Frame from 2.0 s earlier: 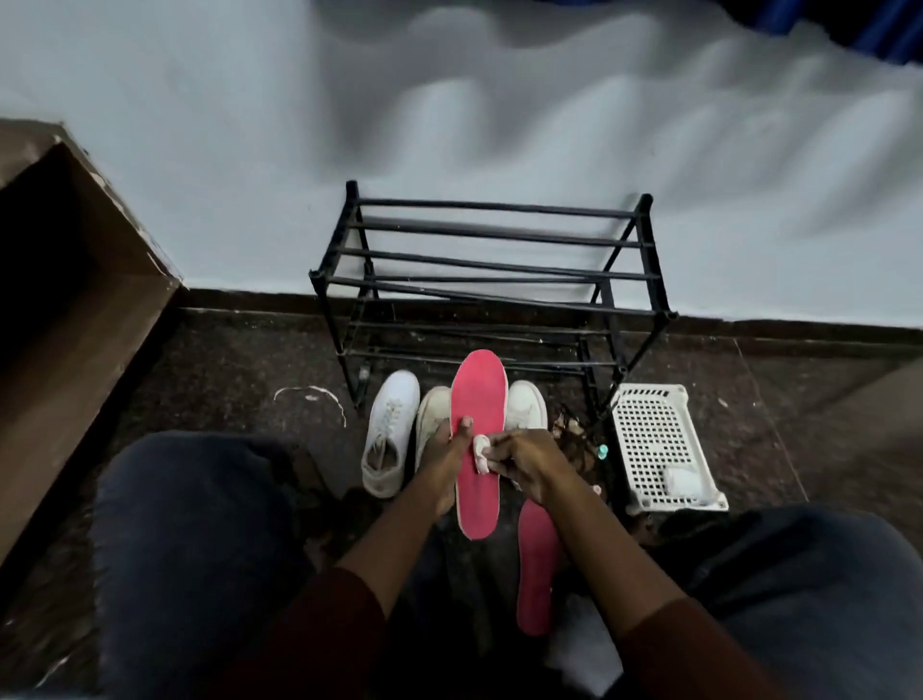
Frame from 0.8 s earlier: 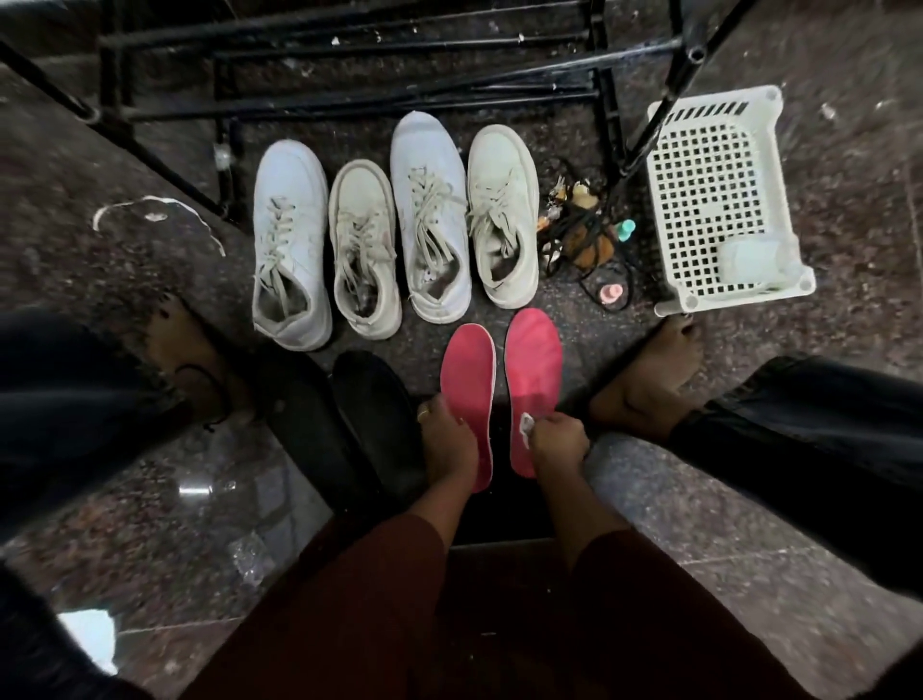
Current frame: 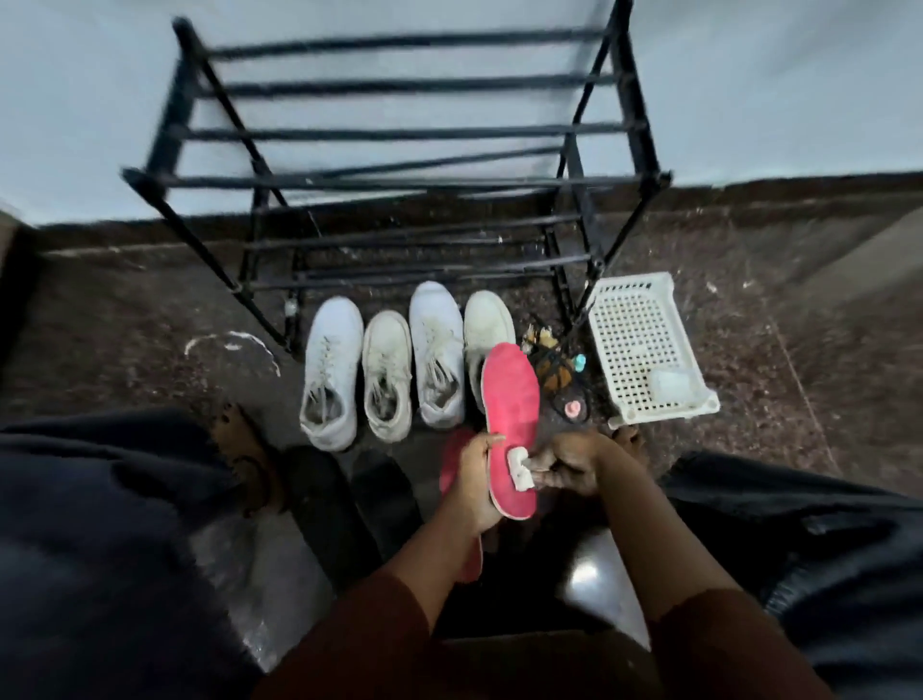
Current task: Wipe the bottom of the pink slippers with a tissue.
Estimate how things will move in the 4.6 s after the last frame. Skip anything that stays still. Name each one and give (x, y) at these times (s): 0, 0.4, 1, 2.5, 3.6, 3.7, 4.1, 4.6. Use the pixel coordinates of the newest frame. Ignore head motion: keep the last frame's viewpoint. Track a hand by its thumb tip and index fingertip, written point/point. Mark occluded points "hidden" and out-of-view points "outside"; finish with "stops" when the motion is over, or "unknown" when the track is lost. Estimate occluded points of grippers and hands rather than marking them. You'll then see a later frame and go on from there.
pink insole: (511, 430) (436, 281) outside outside outside outside outside (243, 84)
crumpled white tissue: (521, 468) (449, 302) (279, 122) (206, 187) (247, 52) (281, 14) (240, 102) (218, 195)
left hand: (527, 437)/(535, 452) (461, 275)/(505, 273) outside/(436, 32) (168, 20)/(285, 2) (248, 36)/(344, 49) (246, 41)/(332, 37) (251, 41)/(361, 91) (213, 66)/(379, 115)
right hand: (529, 465)/(523, 457) (467, 305)/(434, 294) (322, 148)/(279, 130) (262, 224)/(206, 199) (274, 98)/(249, 77) (290, 28)/(275, 8) (274, 144)/(241, 124) (268, 208)/(213, 211)

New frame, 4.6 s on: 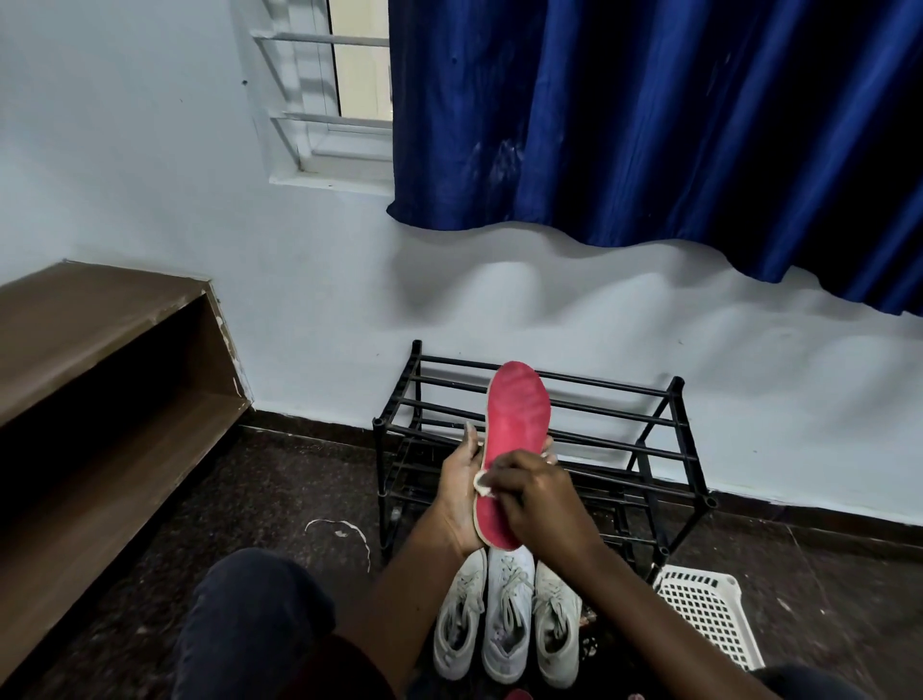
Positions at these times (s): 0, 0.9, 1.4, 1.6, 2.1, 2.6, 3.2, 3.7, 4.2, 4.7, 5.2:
pink insole: (513, 450) (483, 423) (475, 420) (481, 438) (469, 487) (474, 492) (479, 514) (480, 526) (451, 565) (462, 576) (456, 585)
crumpled white tissue: (482, 482) (463, 479) (497, 463) (508, 492) (485, 503) (473, 497) (460, 509) (455, 504) (448, 490) (474, 476) (456, 512)
left hand: (482, 420)/(543, 447) (461, 401)/(524, 418) (448, 410)/(509, 417) (463, 423)/(511, 425) (467, 412)/(508, 421) (472, 415)/(511, 417) (445, 422)/(510, 439) (473, 446)/(496, 457) (480, 479)/(495, 490) (452, 491)/(491, 512) (455, 491)/(483, 510)
right hand: (502, 493)/(477, 488) (484, 491)/(458, 488) (500, 469)/(489, 457) (510, 502)/(501, 487) (491, 508)/(476, 499) (483, 492)/(471, 482) (470, 508)/(453, 497) (473, 504)/(451, 503) (460, 499)/(446, 491) (481, 488)/(474, 475) (464, 517)/(456, 508)

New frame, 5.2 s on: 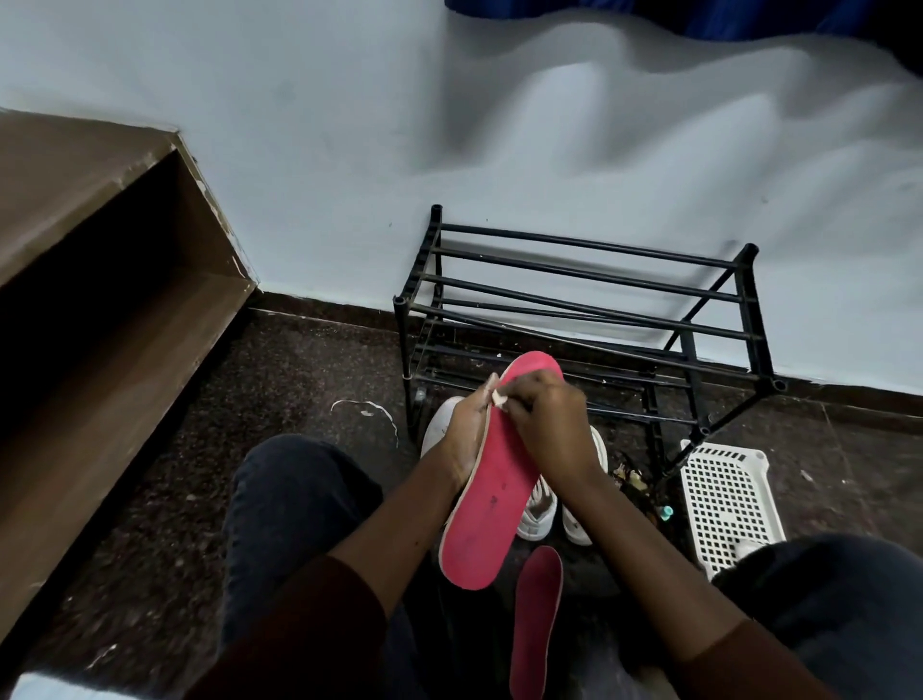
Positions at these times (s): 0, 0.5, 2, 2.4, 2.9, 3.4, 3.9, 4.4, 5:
pink insole: (499, 471) (503, 474) (514, 468) (521, 480) (514, 474) (508, 480) stops
crumpled white tissue: (499, 398) (495, 407) (531, 413) (547, 363) (516, 435) (503, 425) (532, 368) (521, 380) (512, 416)
left hand: (495, 375)/(529, 396) (495, 382)/(536, 403) (488, 377)/(540, 402) (506, 387)/(559, 409) (489, 375)/(548, 402) (492, 380)/(562, 406) (496, 378)/(562, 394) (493, 378)/(560, 398) (490, 383)/(558, 409)
right hand: (509, 403)/(499, 394) (509, 411)/(497, 401) (548, 421)/(533, 411) (559, 370)/(552, 359) (531, 448)/(515, 433) (520, 436)/(505, 421) (547, 387)/(534, 373) (534, 392)/(522, 381) (525, 432)/(513, 417)

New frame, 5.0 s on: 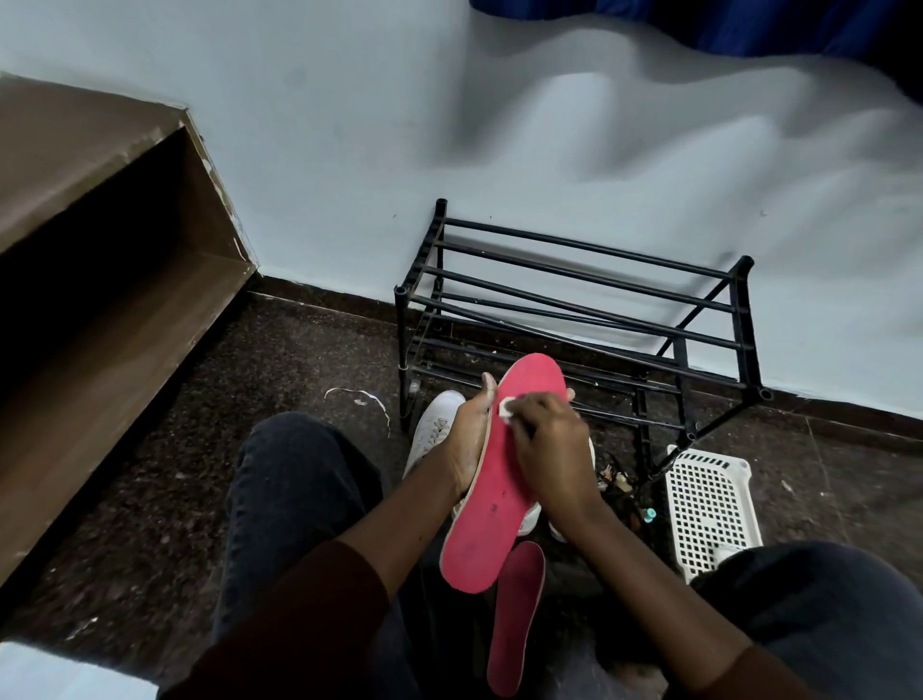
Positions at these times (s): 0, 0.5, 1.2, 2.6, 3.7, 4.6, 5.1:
pink insole: (500, 472) (498, 472) (496, 477) (500, 487) (514, 494) (501, 488) (523, 497)
crumpled white tissue: (506, 408) (491, 443) (490, 419) (505, 412) (539, 372) (492, 448) (537, 394)
left hand: (486, 376)/(551, 404) (480, 367)/(534, 392) (485, 373)/(541, 404) (484, 385)/(544, 408) (502, 394)/(565, 421) (484, 390)/(540, 411) (508, 393)/(570, 417)
right hand: (517, 425)/(507, 409) (511, 452)/(489, 443) (512, 434)/(488, 418) (517, 432)/(496, 422) (557, 399)/(538, 391) (516, 466)/(493, 458) (553, 413)/(534, 408)

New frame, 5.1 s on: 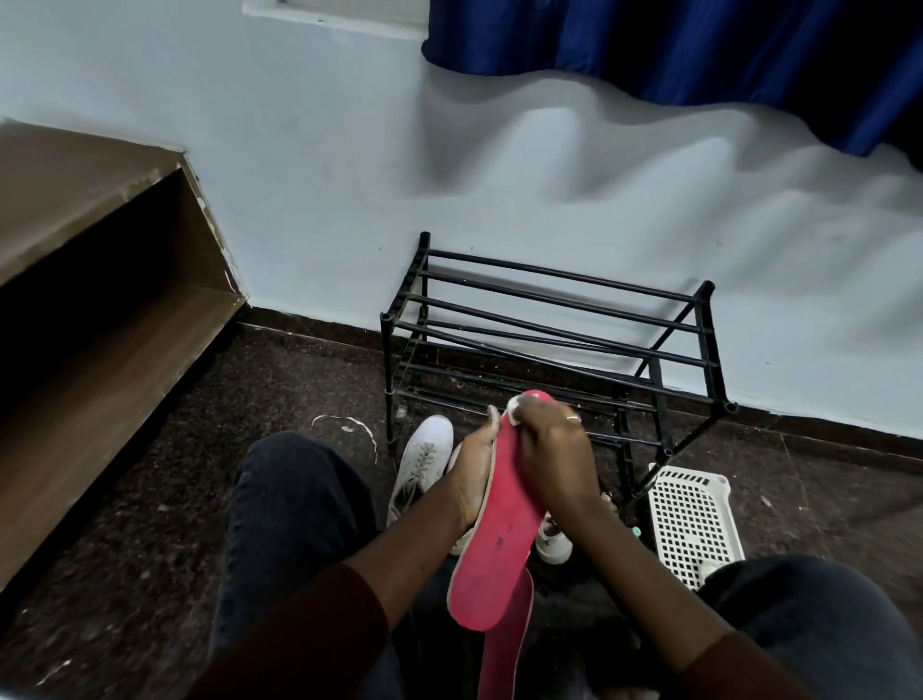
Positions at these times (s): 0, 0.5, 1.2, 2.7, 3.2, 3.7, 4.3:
pink insole: (505, 509) (525, 507) (526, 502) (515, 486) (504, 458) (516, 463) (517, 462)
crumpled white tissue: (515, 408) (532, 425) (538, 419) (517, 383) (480, 474) (530, 361) (536, 354)
left hand: (489, 410)/(547, 431) (512, 408)/(570, 432) (499, 400)/(565, 414) (497, 390)/(546, 400) (471, 362)/(541, 376) (485, 378)/(543, 390) (483, 373)/(542, 388)
right hand: (529, 426)/(512, 422) (530, 436)/(529, 414) (564, 405)/(547, 386) (525, 402)/(518, 389) (497, 494)/(475, 474) (551, 383)/(534, 370) (547, 361)/(540, 350)

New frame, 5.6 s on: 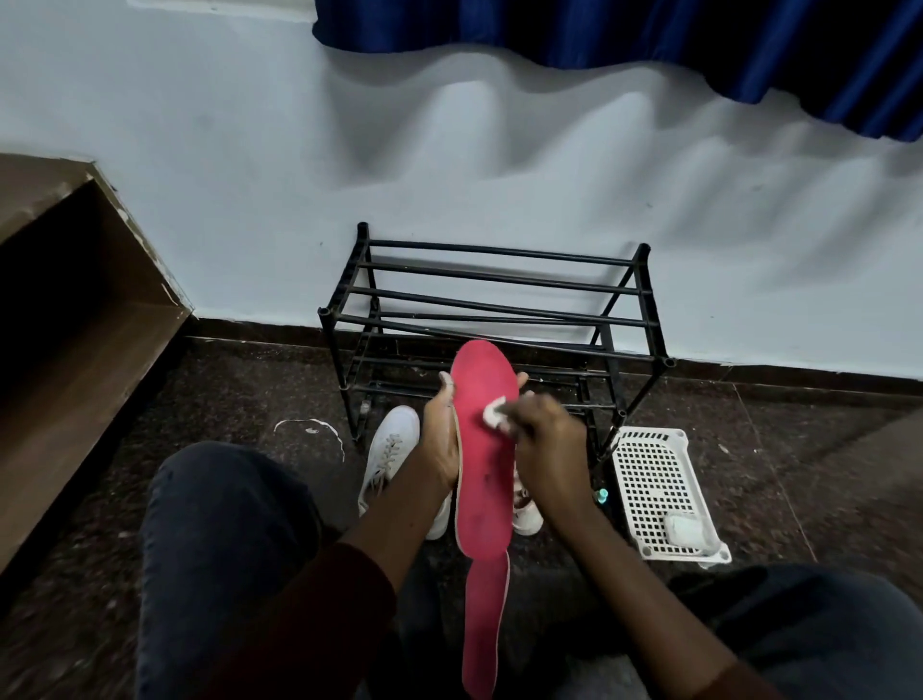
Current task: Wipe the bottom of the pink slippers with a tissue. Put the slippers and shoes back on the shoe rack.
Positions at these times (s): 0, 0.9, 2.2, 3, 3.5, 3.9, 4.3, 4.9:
pink insole: (485, 449) (531, 516) (538, 626) stops
crumpled white tissue: (496, 414) (537, 425) (539, 660) (688, 536) stops
black insole: hidden hidden (373, 598) (373, 598) (373, 598) (359, 589) (357, 598) (395, 392)
black insole: hidden hidden (424, 607) (424, 607) (424, 607) (417, 605) (414, 613) (463, 422)
left hand: (448, 370)/(520, 380) (513, 432)/(568, 453) (528, 623)/(518, 606) (661, 538)/(666, 519) (518, 571)/(521, 558) (386, 625)/(340, 620) (389, 630)/(334, 635) (421, 423)/(368, 411)
right hand: (511, 428)/(498, 414) (557, 448)/(539, 428) (538, 636)/(543, 653) (699, 538)/(692, 527) (538, 589)/(535, 594) (421, 646)/(444, 635) (439, 655)/(437, 643) (471, 439)/(475, 435)

